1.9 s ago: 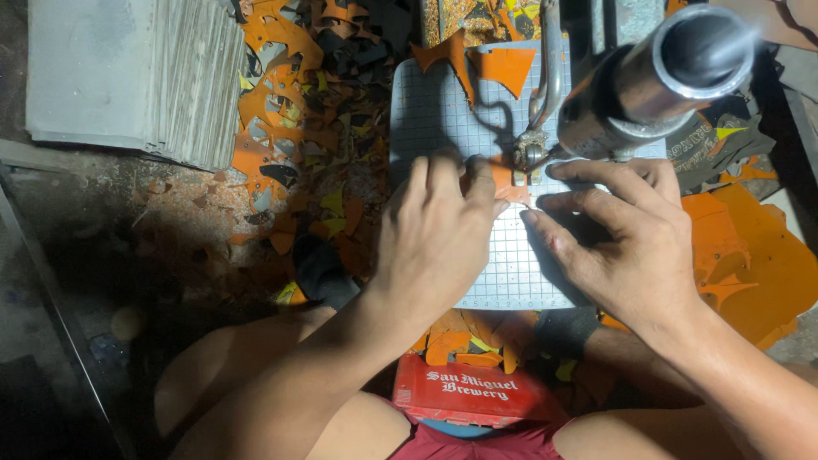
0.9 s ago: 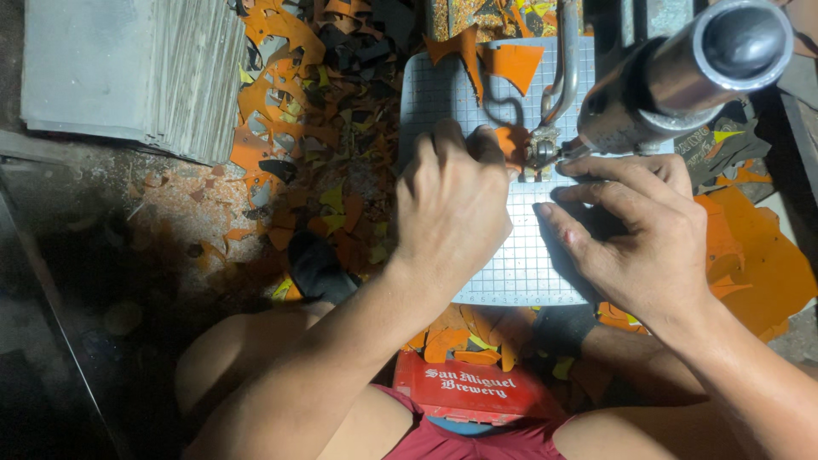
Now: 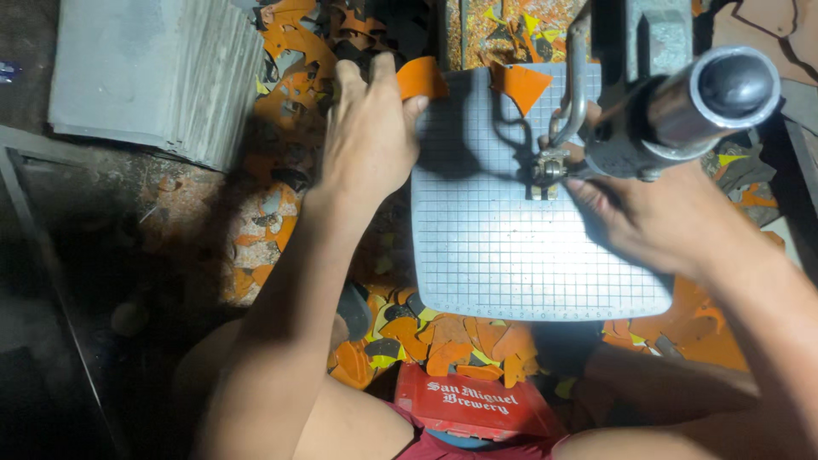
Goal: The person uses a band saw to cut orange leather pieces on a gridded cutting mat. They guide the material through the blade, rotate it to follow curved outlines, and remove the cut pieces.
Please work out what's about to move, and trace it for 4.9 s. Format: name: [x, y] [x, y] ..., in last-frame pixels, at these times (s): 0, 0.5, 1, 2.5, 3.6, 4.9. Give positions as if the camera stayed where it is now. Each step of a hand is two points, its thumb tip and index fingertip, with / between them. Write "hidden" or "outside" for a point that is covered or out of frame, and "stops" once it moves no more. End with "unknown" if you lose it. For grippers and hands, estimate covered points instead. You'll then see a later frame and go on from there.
pointed orange leather scrap: [421, 79] [325, 182] hidden hidden hidden hidden
left hand: [418, 100]/[386, 67] [321, 188]/[307, 161] [420, 317]/[418, 301] [401, 311]/[372, 303] [404, 347]/[397, 316] [519, 325]/[527, 269]
right hand: [582, 194]/[569, 154] [626, 78]/[612, 39] [628, 241]/[613, 238] [568, 296]/[595, 280] [675, 267]/[693, 248] [716, 342]/[711, 287]

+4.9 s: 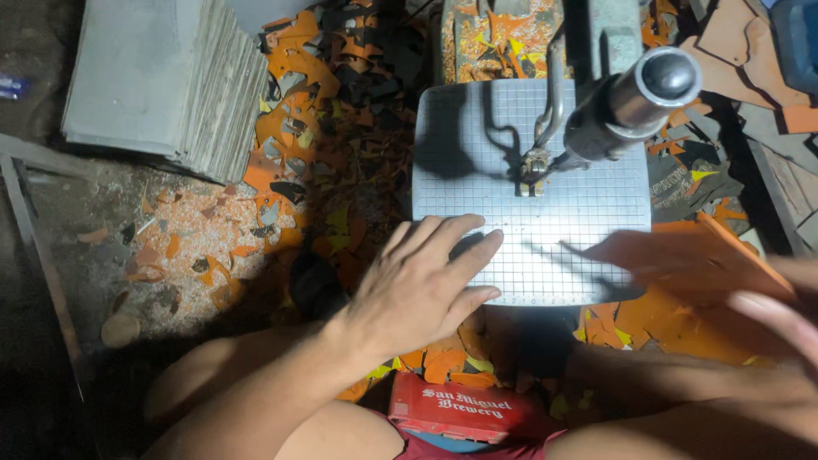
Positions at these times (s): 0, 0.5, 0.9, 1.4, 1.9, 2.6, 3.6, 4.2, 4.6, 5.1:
large orange leather piece with punched holes: [697, 268] [583, 236] [587, 229] [599, 206] [588, 255] [578, 263] [570, 258] [556, 253] [551, 246] [547, 238]
left hand: [488, 291]/[493, 239] [486, 276]/[494, 238] [487, 274]/[492, 231] [509, 276]/[504, 225] [513, 278]/[507, 209] [510, 268]/[510, 206] [513, 261]/[510, 198] [528, 307]/[510, 251] [518, 292]/[508, 237] [505, 274]/[507, 223]
right hand: [667, 303]/[660, 255] [626, 320]/[598, 274] [617, 319]/[605, 263] [564, 276]/[578, 206] [579, 322]/[579, 227] [568, 322]/[574, 234] [569, 315]/[574, 227] [554, 311]/[566, 224] [543, 303]/[563, 216] [535, 288]/[563, 205]

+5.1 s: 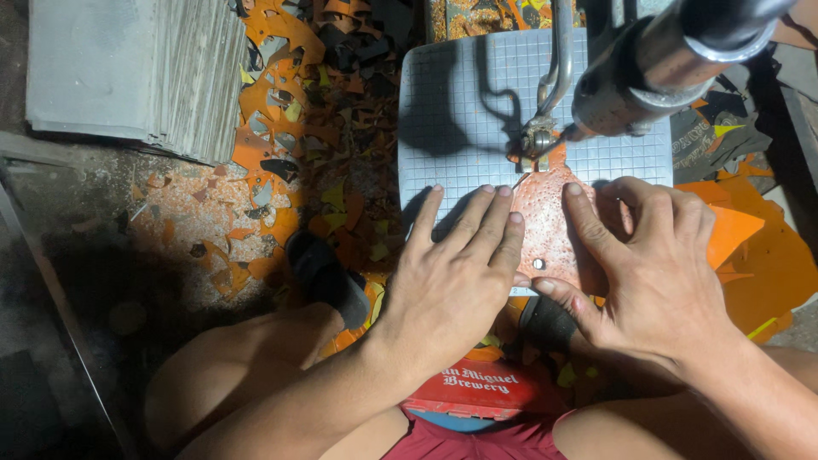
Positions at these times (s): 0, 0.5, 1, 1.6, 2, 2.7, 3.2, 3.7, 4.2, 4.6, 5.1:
large orange leather piece with punched holes: [556, 230] [550, 218] [544, 207] [542, 204] [559, 213] [544, 209] [529, 201] [521, 192] [522, 184] [523, 193] [513, 185]
left hand: [507, 272]/[510, 214] [494, 248]/[505, 198] [485, 228]/[503, 179] [471, 207]/[496, 166] [476, 219]/[492, 193] [466, 192]/[488, 169] [459, 155]/[466, 131] [493, 308]/[474, 242] [462, 264]/[473, 219] [491, 293]/[488, 233] [441, 257]/[456, 220]
right hand: [541, 285]/[574, 191] [530, 268]/[571, 176] [522, 256]/[569, 165] [512, 255]/[568, 155] [635, 321]/[617, 251] [615, 310]/[591, 250] [547, 313]/[558, 257] [515, 305]/[535, 241] [496, 286]/[525, 225] [618, 198]/[609, 150] [593, 191]/[592, 141]

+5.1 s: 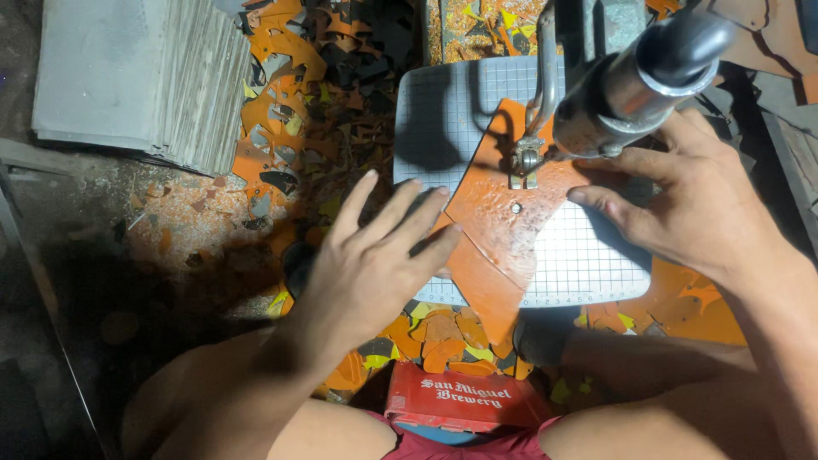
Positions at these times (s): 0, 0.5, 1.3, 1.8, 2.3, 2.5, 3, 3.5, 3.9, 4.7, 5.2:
large orange leather piece with punched holes: [509, 198] [501, 182] [499, 152] [492, 128] [502, 91] [501, 89] [464, 200] [524, 220] [506, 232] [480, 201] [482, 173]
left hand: [438, 266]/[453, 230] [501, 264]/[469, 220] [502, 221]/[475, 181] [500, 202]/[475, 161] [499, 184]/[484, 128] [483, 179]/[483, 123] [448, 273]/[449, 207] [466, 252]/[471, 215] [457, 261]/[454, 212] [480, 279]/[470, 207] [426, 234]/[459, 193]
right hand: [586, 205]/[585, 157] [576, 221]/[588, 186] [570, 197]/[588, 170] [571, 178]/[584, 151] [600, 140]/[598, 120] [656, 111]/[665, 89] [568, 344]/[554, 304] [609, 287]/[576, 244] [605, 292]/[591, 246] [554, 290]/[545, 250] [512, 280]/[522, 243]

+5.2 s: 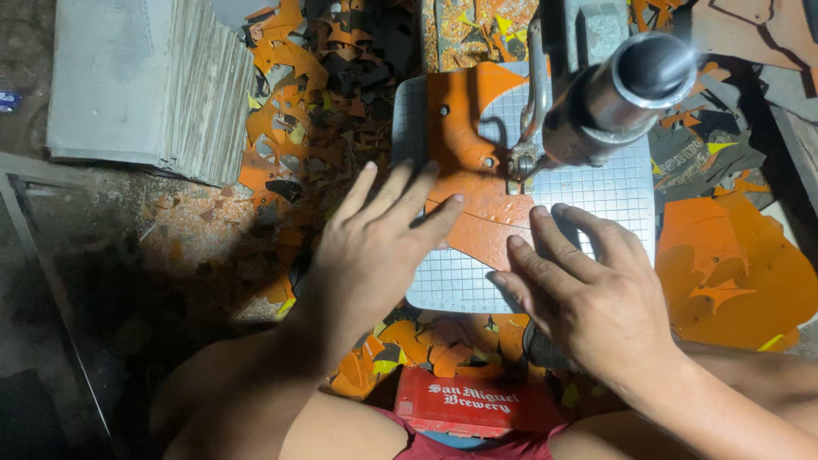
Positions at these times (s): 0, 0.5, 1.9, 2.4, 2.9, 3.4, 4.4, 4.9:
large orange leather piece with punched holes: [476, 179] [476, 168] [475, 159] [467, 165] [453, 167] [456, 215] [489, 222] [491, 209]
left hand: [423, 240]/[454, 199] [451, 236]/[456, 182] [455, 227]/[453, 168] [468, 236]/[453, 178] [493, 249]/[458, 196] [430, 255]/[430, 190] [483, 280]/[451, 221] [492, 267]/[455, 211]
right hand: [509, 283]/[518, 246] [488, 281]/[584, 212] [492, 263]/[589, 156] [513, 262]/[594, 196] [548, 247]/[614, 172] [580, 210]/[654, 165] [541, 266]/[601, 205] [542, 245]/[602, 183]

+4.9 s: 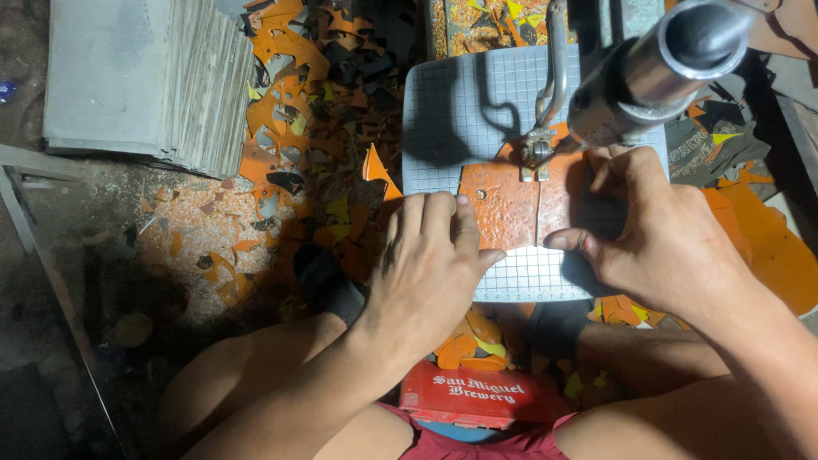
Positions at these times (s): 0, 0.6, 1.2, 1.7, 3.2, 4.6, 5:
large orange leather piece with punched holes: [498, 202] [494, 187] [493, 175] [492, 154] [487, 168] [489, 170] [496, 163]
left hand: [499, 261]/[462, 204] [502, 239]/[458, 183] [511, 227]/[455, 179] [521, 207]/[455, 178] [439, 274]/[469, 205] [492, 288]/[508, 214] [517, 276]/[522, 210]
right hand: [550, 239]/[612, 176] [561, 213]/[599, 136] [567, 196]/[572, 162] [569, 179]/[570, 138] [592, 147]/[571, 115] [649, 114]/[660, 82] [672, 155]/[683, 127]

